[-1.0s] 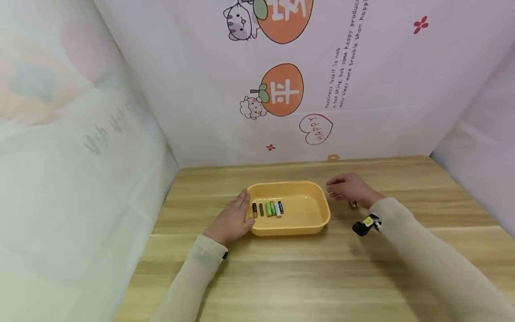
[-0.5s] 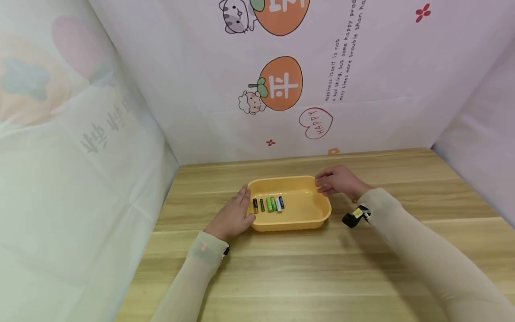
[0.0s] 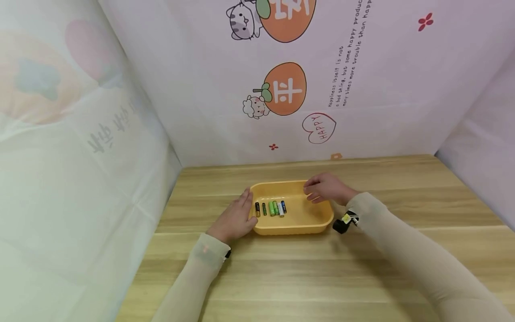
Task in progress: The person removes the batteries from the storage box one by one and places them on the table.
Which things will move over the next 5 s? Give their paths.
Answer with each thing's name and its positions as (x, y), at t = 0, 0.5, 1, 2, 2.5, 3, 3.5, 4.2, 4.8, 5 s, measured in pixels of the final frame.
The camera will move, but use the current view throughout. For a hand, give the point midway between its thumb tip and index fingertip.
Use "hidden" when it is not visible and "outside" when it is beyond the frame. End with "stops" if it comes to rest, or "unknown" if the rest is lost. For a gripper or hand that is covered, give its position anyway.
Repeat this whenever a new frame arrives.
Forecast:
blue and black battery: (284, 207) (284, 207) (284, 207) (285, 208) (286, 210) (287, 209) (289, 208) (289, 204) (293, 202) (294, 200)
right hand: (309, 189) (299, 192) (289, 194) (285, 201) (287, 208) (290, 209) (291, 209) (291, 203) (295, 200) (296, 199)

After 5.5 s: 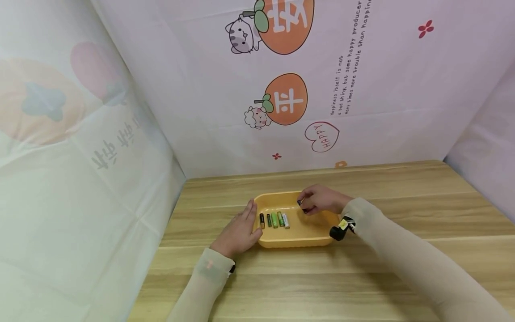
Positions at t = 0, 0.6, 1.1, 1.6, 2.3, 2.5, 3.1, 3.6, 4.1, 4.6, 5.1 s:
blue and black battery: (303, 207) (315, 202) (326, 197) (344, 197) (375, 203) (377, 206) (376, 206) (372, 212) stops
right hand: (305, 205) (318, 199) (328, 195) (346, 193) (377, 198) (379, 201) (378, 203) stops

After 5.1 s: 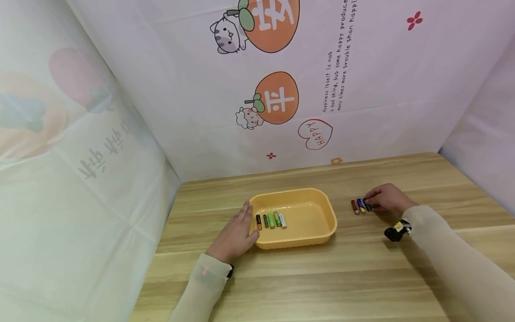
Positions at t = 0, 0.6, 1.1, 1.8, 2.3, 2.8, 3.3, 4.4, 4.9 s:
right hand: (371, 201) (372, 202) (372, 199) (371, 192) (364, 183) (355, 182) (345, 183) (321, 189) (312, 192)

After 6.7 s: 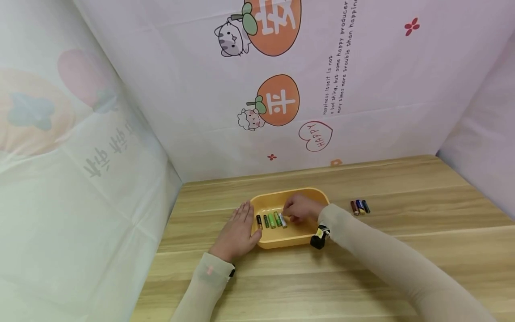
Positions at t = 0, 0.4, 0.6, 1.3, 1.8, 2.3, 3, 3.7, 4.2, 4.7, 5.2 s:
white battery: (282, 220) (282, 220) (282, 220) (281, 220) (283, 219) (283, 218) (283, 218) (285, 216) (286, 215) (288, 213) (293, 210)

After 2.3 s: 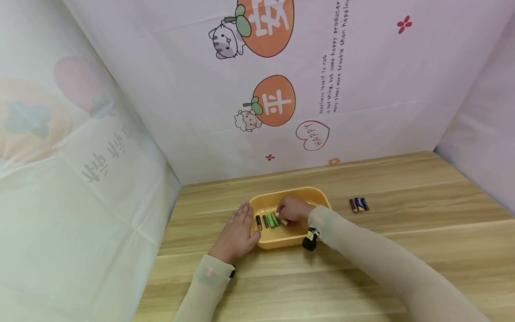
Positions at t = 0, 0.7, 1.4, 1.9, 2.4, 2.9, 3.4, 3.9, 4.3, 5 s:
white battery: (282, 218) (282, 218) (284, 216) (284, 215) (287, 212) (291, 210) (299, 206) (306, 202) (311, 199) (324, 194)
right hand: (283, 217) (284, 216) (285, 215) (287, 213) (289, 211) (293, 208) (301, 204) (308, 201) (313, 196) (325, 191)

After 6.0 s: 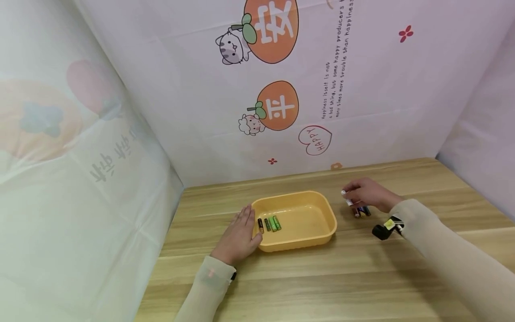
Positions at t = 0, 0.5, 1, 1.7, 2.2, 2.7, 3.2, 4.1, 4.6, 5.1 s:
white battery: (347, 198) (357, 199) (365, 202) (368, 204) (370, 206) stops
right hand: (347, 193) (357, 194) (366, 198) (369, 200) (372, 202) (373, 203) stops

